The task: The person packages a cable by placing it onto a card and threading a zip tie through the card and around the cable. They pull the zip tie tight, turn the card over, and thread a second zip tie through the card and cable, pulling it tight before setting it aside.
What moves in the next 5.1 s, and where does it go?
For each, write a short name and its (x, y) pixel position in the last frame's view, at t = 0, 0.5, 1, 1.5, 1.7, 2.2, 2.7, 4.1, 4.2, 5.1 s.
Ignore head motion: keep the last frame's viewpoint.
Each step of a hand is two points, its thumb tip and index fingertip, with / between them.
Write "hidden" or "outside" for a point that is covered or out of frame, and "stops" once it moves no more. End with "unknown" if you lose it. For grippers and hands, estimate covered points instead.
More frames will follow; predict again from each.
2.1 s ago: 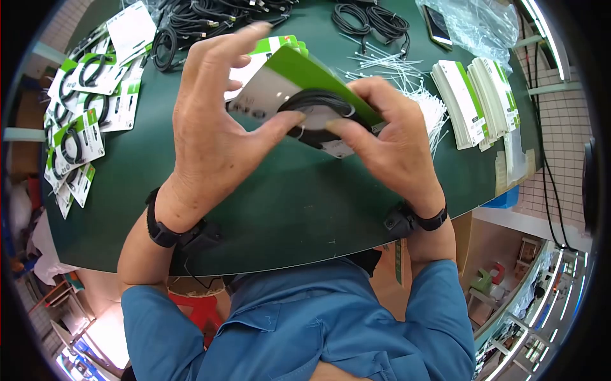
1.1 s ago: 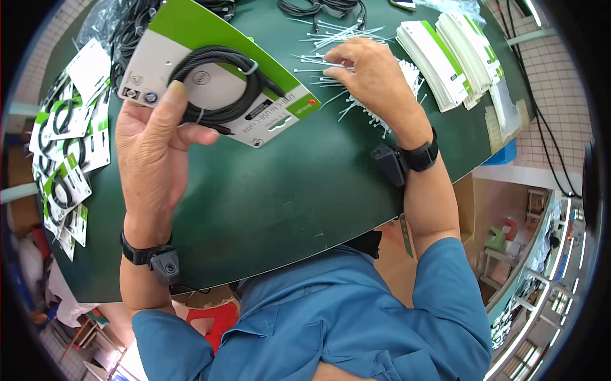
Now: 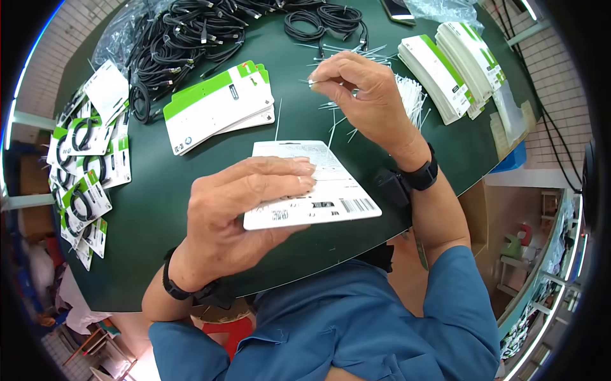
green and white card with coiled black cable attached: (307, 183) (228, 119) (228, 118) (227, 121) (228, 122) (230, 123) (232, 124) (236, 132) (237, 131) (300, 202)
white zip tie: (329, 86) (342, 87) (335, 156) (326, 159) (317, 158) (316, 161) (316, 154) (310, 179) (308, 178) (323, 151)
left hand: (307, 219)/(307, 185) (249, 144)/(224, 127) (246, 145)/(233, 139) (247, 148)/(233, 142) (247, 148)/(234, 143) (255, 150)/(237, 147) (260, 157)/(242, 152) (272, 169)/(249, 164) (271, 169)/(249, 163) (288, 204)/(283, 182)
right hand: (319, 87)/(317, 79) (327, 89)/(329, 80) (316, 166)/(322, 152) (310, 163)/(310, 154) (308, 158)/(305, 153) (301, 175)/(305, 157) (294, 159)/(295, 149) (281, 168)/(280, 166) (283, 164)/(280, 163) (310, 188)/(301, 179)

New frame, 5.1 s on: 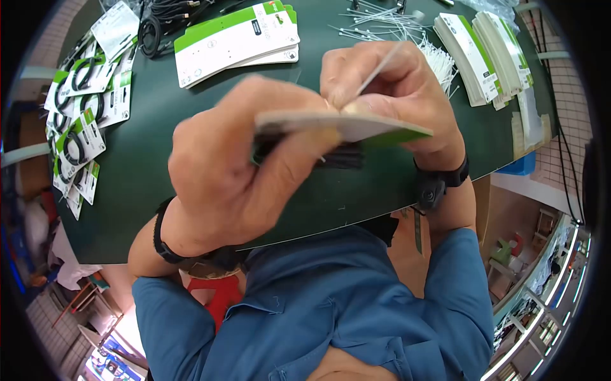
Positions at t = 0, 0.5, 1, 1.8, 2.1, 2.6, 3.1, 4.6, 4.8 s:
green and white card with coiled black cable attached: (334, 131) (314, 127) (304, 123) (284, 110) (285, 105) (287, 85) (267, 73) (300, 101) (298, 101)
white zip tie: (370, 76) (328, 24) (307, 26) (276, 20) (271, 13) (294, 75) (279, 104) (320, 41) (318, 40)
left hand: (320, 132)/(315, 104) (293, 76)/(302, 59) (283, 65)/(297, 59) (261, 54)/(278, 55) (265, 53)/(281, 52) (282, 72)/(279, 42) (254, 56)/(258, 34) (293, 87)/(296, 56) (291, 86)/(293, 53)
right hand: (349, 117)/(338, 106) (337, 69)/(323, 66) (325, 58)/(320, 52) (309, 100)/(293, 95) (310, 93)/(298, 86) (309, 88)/(316, 77) (300, 150)/(302, 131) (310, 73)/(316, 60) (313, 67)/(307, 50)

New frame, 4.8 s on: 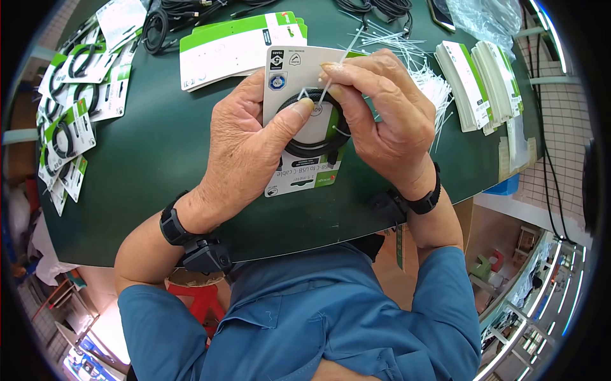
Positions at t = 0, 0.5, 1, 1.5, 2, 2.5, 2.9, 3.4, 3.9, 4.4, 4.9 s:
green and white card with coiled black cable attached: (310, 120) (310, 119) (309, 118) (309, 118) (309, 119) (310, 119) (314, 120) (308, 119) (310, 122) (333, 135) (324, 140)
white zip tie: (340, 63) (327, 86) (330, 97) (330, 99) (325, 101) (327, 101) (347, 104) (337, 103) (337, 105) (340, 128) (349, 134)
left hand: (306, 105)/(310, 71) (305, 105)/(309, 72) (305, 104)/(306, 72) (306, 106)/(308, 74) (307, 110)/(305, 71) (304, 106)/(306, 69) (311, 112)/(310, 74) (306, 111)/(305, 74) (308, 114)/(306, 72) (323, 134)/(320, 83) unknown
right hand: (329, 88)/(329, 71) (336, 130)/(323, 101) (334, 123)/(329, 103) (335, 112)/(331, 98) (333, 118)/(326, 106) (335, 114)/(329, 100) (342, 94)/(345, 84) (334, 98)/(332, 87) (343, 96)/(330, 83) (359, 79)/(339, 89) (373, 100)/(346, 100)

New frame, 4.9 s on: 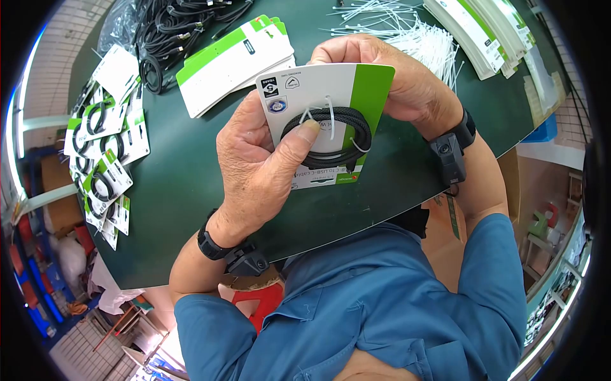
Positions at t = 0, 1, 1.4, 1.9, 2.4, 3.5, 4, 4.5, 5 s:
green and white card with coiled black cable attached: (312, 131) (294, 149) (116, 127) hidden hidden hidden hidden hidden hidden
coiled black braided cable: outside outside outside outside outside outside (323, 28) (303, 72) (334, 41)
right hand: (337, 79)/(324, 85) (331, 37)/(339, 43) (348, 21)/(353, 28) (333, 38)/(343, 45) (321, 49)/(330, 49) (341, 40)/(354, 43) outside/(334, 14) (337, 42)/(323, 69) (333, 63)/(331, 61)

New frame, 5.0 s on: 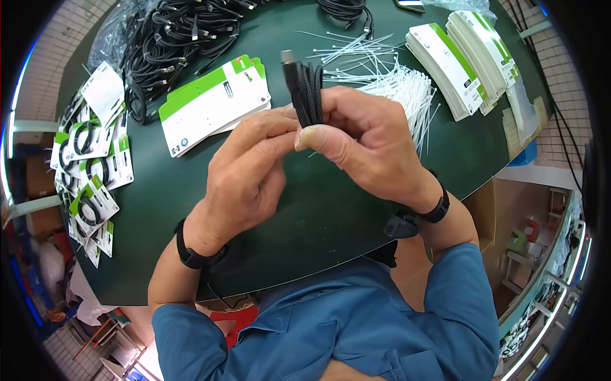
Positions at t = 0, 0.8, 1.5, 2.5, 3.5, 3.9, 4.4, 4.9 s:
coiled black braided cable: (307, 100) (245, 109) (256, 132) (265, 149) (263, 148) (259, 150) (271, 117) (264, 126)
left hand: (278, 156)/(302, 130) (186, 113)/(245, 102) (188, 97)/(246, 80) (263, 153)/(276, 123) (265, 139)/(266, 109) (256, 136)/(244, 85) (252, 140)/(177, 67) (298, 161)/(292, 101)
right hand: (300, 137)/(300, 128) (307, 93)/(285, 121) (282, 111)/(263, 144) (283, 163)/(290, 177) (281, 149)/(288, 164) (278, 157)/(291, 168) (290, 116)/(292, 144) (284, 137)/(286, 136)

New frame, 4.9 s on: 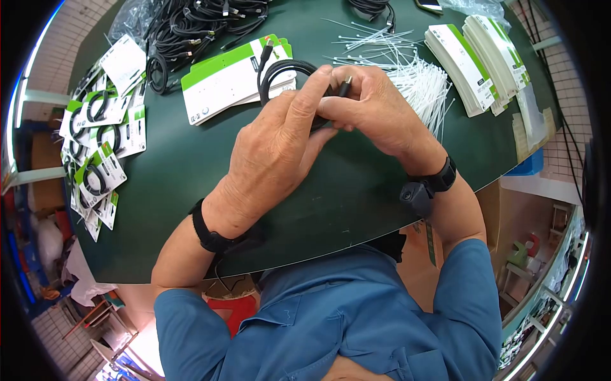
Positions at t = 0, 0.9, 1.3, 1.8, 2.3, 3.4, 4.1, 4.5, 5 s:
coiled black braided cable: (294, 92) (301, 92) (311, 102) (315, 93) (324, 68) (307, 67) (297, 80) (282, 107) (273, 113)
green and white packaging card: (235, 80) (235, 80) (235, 80) (235, 80) (245, 73) (292, 121) (272, 133) (276, 130) (264, 126)
left hand: (322, 132)/(326, 68) (324, 137)/(324, 125) (303, 148)/(322, 135) (306, 145)/(314, 128) (240, 114)/(223, 52) (280, 134)/(284, 122) (249, 114)/(296, 132) (274, 149)/(295, 133) (271, 152)/(289, 126)
right hand: (314, 103)/(314, 106) (317, 117)/(320, 106) (336, 145)/(330, 117) (334, 132)/(328, 117) (335, 106)/(338, 84) (313, 104)/(316, 88) (303, 120)/(304, 103) (303, 145)/(296, 128) (288, 148)/(282, 133)

